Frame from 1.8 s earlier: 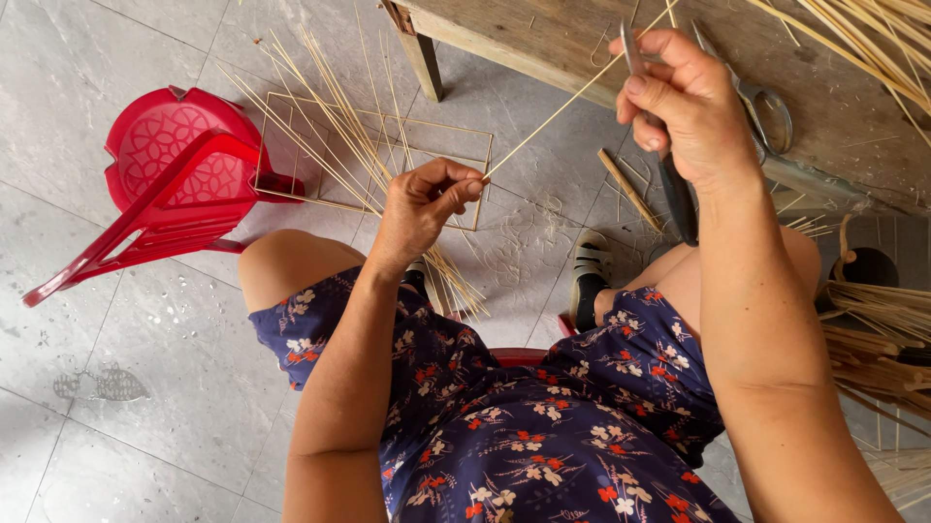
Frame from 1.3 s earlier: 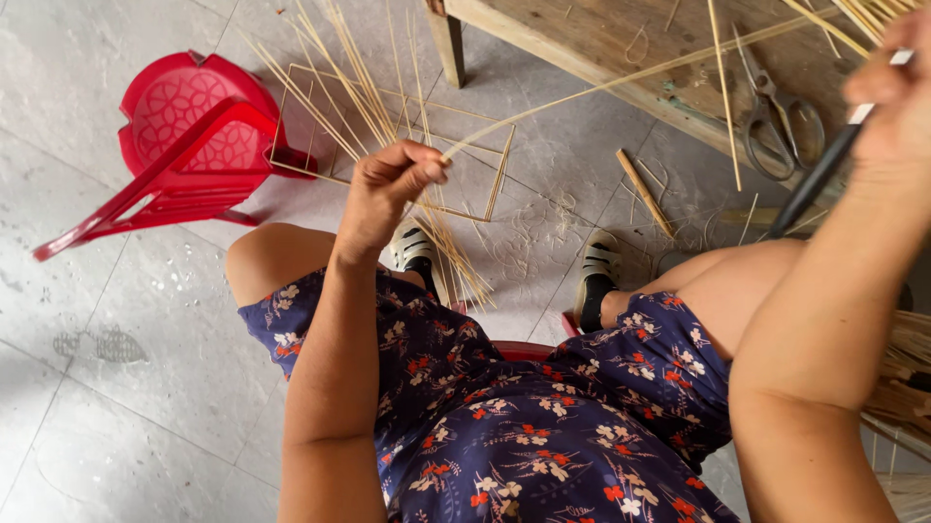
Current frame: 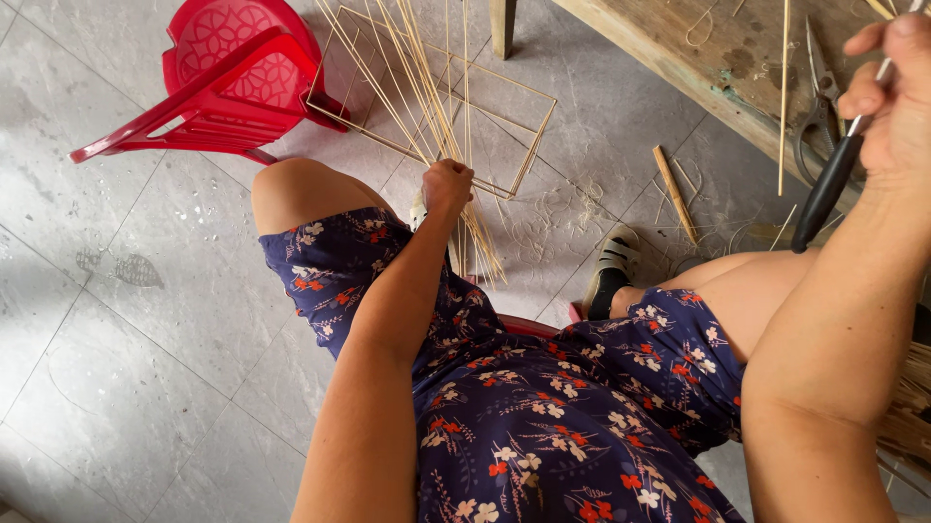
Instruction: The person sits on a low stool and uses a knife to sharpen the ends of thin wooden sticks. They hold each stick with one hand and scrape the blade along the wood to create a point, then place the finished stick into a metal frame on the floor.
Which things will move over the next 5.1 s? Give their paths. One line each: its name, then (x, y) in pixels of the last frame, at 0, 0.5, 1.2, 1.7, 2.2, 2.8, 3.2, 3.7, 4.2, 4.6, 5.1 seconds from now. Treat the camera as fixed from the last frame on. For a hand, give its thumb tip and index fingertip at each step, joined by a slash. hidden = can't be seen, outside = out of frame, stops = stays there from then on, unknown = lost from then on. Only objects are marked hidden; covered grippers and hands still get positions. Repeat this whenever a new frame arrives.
black-handled knife: (854, 138) (814, 110) (730, 150) (684, 180) (692, 180) (687, 213) (681, 217) (673, 214) stops
thin wooden stick: (786, 73) (780, 33) (718, 55) (637, 49) outside (636, 8) (636, 11) outside outside outside outside
left hand: (470, 171)/(466, 174) (493, 144)/(492, 128) (607, 168)/(636, 126) (645, 200)/(688, 182) (612, 110)/(650, 61) (625, 131)/(656, 86) (619, 130)/(651, 91) (615, 134)/(647, 97) (612, 130)/(632, 95) (614, 124)/(633, 90) (623, 121)/(644, 92)
right hand: (898, 33)/(895, 29) (756, 82)/(794, 58) (707, 89)/(704, 98) (661, 110)/(645, 125) (722, 118)/(677, 68) (691, 158)/(660, 116) (681, 159)/(655, 118) (669, 151)/(648, 113) (664, 142)/(648, 109) (663, 132)/(646, 102) (664, 128)/(655, 103)

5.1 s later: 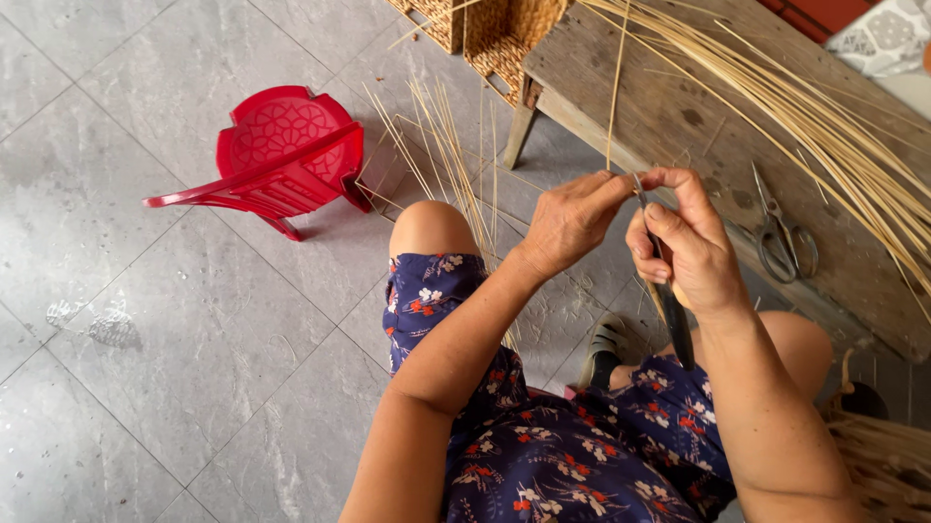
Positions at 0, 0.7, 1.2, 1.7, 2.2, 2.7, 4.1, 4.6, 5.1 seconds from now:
black-handled knife: (662, 273) (669, 278) (655, 303) (668, 373) (676, 400) (673, 399) (737, 367) (732, 364) (723, 357)
thin wooden stick: (618, 73) (631, 109) (715, 197) (749, 266) (745, 312) (716, 325) (699, 342) (678, 347) (652, 349)
left hand: (620, 200)/(637, 178) (643, 202)/(654, 188) (591, 289)/(596, 314) (581, 398)/(579, 422) (559, 439)/(570, 453) (612, 416)/(615, 438) (622, 404)/(629, 428) (564, 427)/(573, 426) (606, 385)/(625, 397)
right hand: (655, 206)/(646, 187) (660, 221)/(654, 203) (622, 291)/(641, 265) (634, 364)/(642, 319) (650, 386)/(659, 348) (647, 390)/(654, 358) (732, 326)/(739, 299) (728, 320)/(735, 295) (718, 311)/(724, 285)

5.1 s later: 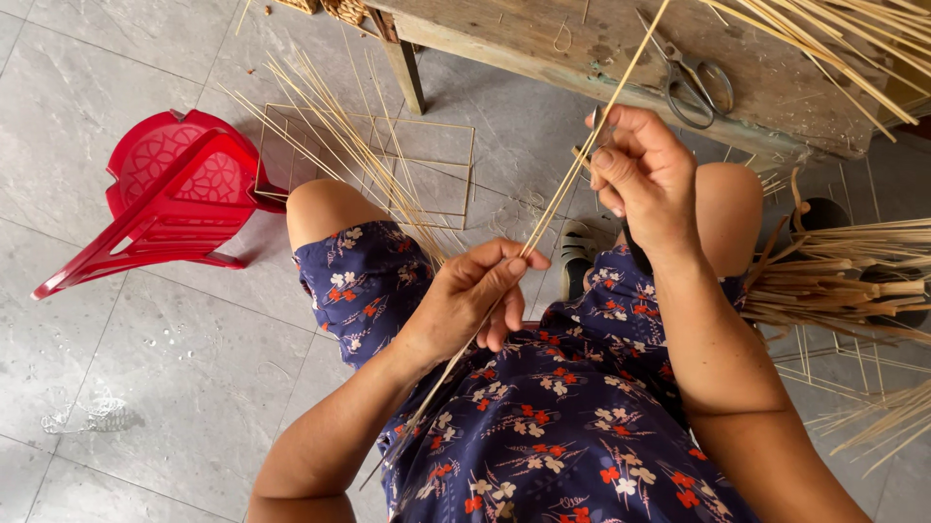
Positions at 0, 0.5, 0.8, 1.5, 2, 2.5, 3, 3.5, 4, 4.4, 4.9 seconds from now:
black-handled knife: (618, 193) (651, 148) (653, 131) (559, 166) (544, 178) (595, 87) (640, 35) (598, 87) (546, 118) (542, 116) (541, 110)
thin wooden stick: (550, 212) (532, 241) (521, 238) (436, 149) (448, 98) (448, 71) (444, 70) (400, 47) (476, 50) (501, 8) outside
thin split wooden strip: hidden hidden hidden hidden (511, 45) (550, 27) (607, 11) outside stops
left hand: (517, 261)/(544, 268) (485, 301)/(509, 312) (468, 306)/(491, 315) (435, 157)/(447, 152) (452, 62)/(457, 55) (452, 53)/(453, 41) (438, 50)/(440, 39) (341, 6)/(343, 11) (365, 27)/(348, 0) (498, 129)/(527, 93) (452, 66)/(443, 30)
right hand: (597, 150)/(594, 124) (639, 93)/(639, 67) (644, 71)/(645, 45) (506, 127)/(503, 133) (502, 126)/(495, 133) (551, 39)/(544, 43) (597, 2)/(603, 1) (533, 53)/(525, 66) (496, 111)/(496, 120) (507, 74)/(507, 94) (523, 38)/(481, 73)

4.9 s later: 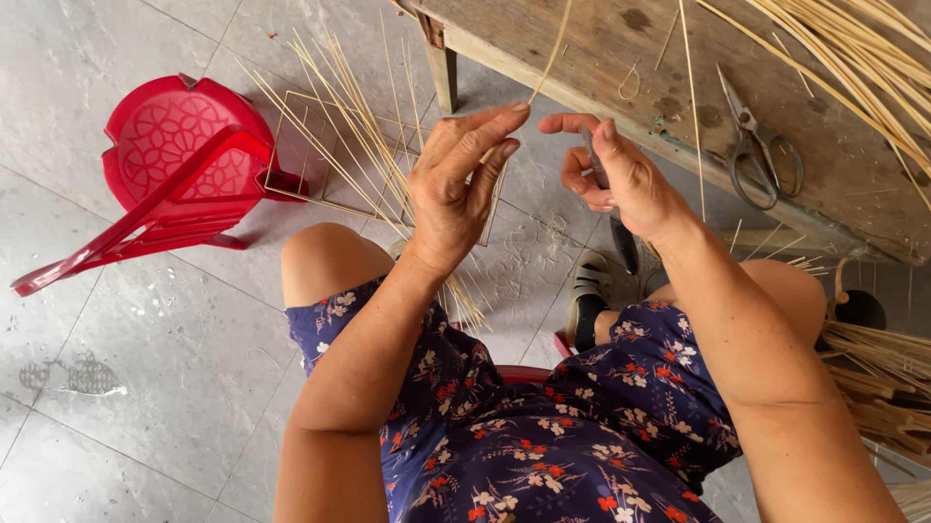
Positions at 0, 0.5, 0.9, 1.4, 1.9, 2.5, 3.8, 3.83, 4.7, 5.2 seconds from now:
black-handled knife: (608, 196) (611, 200) (617, 201) (625, 201) (729, 133) (805, 136) (603, 227) stops
thin wooden stick: (548, 70) (605, 75) (537, 68) (603, 89) (662, 98) (644, 48) (503, 56) stops
left hand: (522, 145)/(522, 114) (536, 209)/(570, 185) (510, 172)/(523, 152) (526, 200)/(542, 168) (513, 215)/(523, 203) (442, 192)/(445, 170) (543, 150)/(557, 103) (544, 151)/(558, 105) (537, 161)/(559, 112) (534, 156)/(562, 110)
right hand: (606, 122)/(546, 137) (590, 140)/(556, 136) (593, 131)/(557, 120) (587, 151)/(557, 142) (747, 52)/(719, 54) (897, 19)/(874, 49) (605, 164)/(574, 126) (604, 163)/(573, 127) (596, 158)/(577, 129) (594, 155)/(577, 128)

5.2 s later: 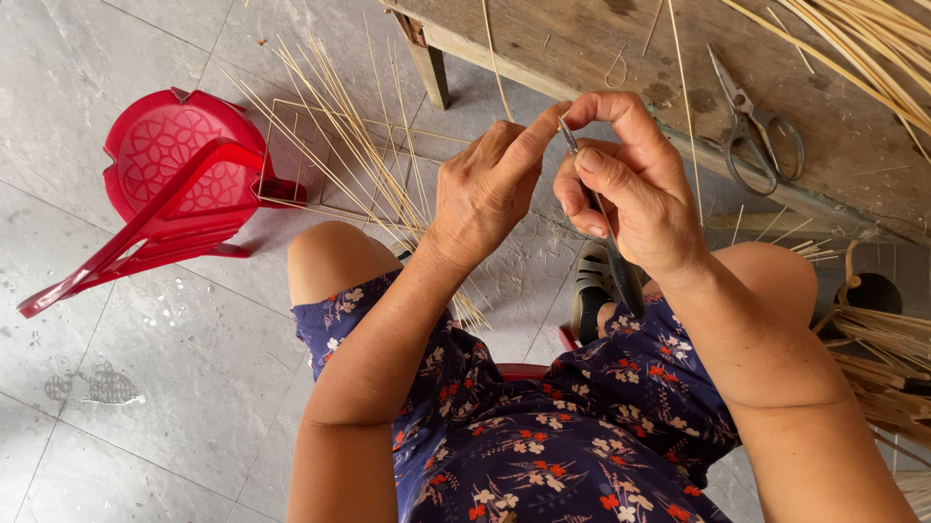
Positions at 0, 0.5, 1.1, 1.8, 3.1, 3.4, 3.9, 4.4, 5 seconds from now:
black-handled knife: (602, 218) (602, 215) (595, 213) (574, 194) (581, 174) (622, 168) (652, 143) (690, 128) (597, 170)
thin wooden stick: (493, 55) (494, 55) (489, 49) (536, 78) (527, 162) (525, 218) (505, 275) (464, 188) (521, 98)
left hand: (530, 151)/(555, 103) (533, 151)/(558, 107) (542, 146)/(540, 110) (484, 195)/(501, 225) (511, 214)/(530, 227) (491, 280)/(506, 296) (461, 342)/(476, 360) (431, 307)/(444, 297) (511, 163)/(519, 158)
right hand: (589, 148)/(571, 121) (590, 143)/(573, 121) (575, 144)/(557, 122) (518, 190)/(527, 149) (531, 168)/(528, 144) (583, 117)/(583, 90) (619, 74)/(619, 59) (687, 21)/(674, 16) (543, 126)/(541, 128)

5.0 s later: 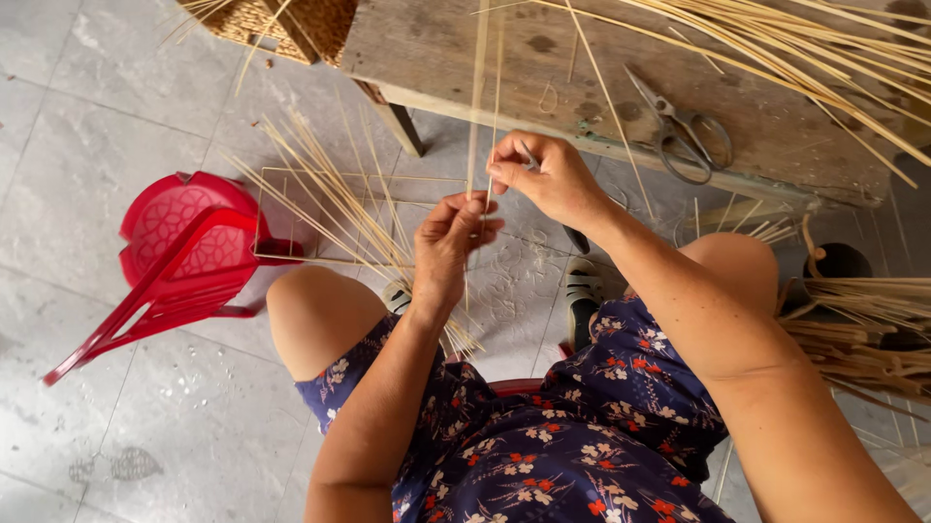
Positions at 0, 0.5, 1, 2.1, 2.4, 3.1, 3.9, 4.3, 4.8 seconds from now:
black-handled knife: (553, 199) (683, 72) outside (537, 197) (544, 189) (520, 237) (575, 156) (546, 192) (551, 181)
thin wooden stick: (473, 145) (416, 44) (411, 37) (446, 105) (463, 95) (282, 204) (481, 124) (540, 73) (580, 79)
left hand: (473, 205)/(481, 198) (425, 189)/(445, 184) (452, 195)/(455, 178) (526, 215)/(530, 213) (523, 214)/(534, 212) (410, 178)/(415, 167) (426, 174)/(415, 146) (465, 171)/(470, 161) (473, 192)/(482, 188)

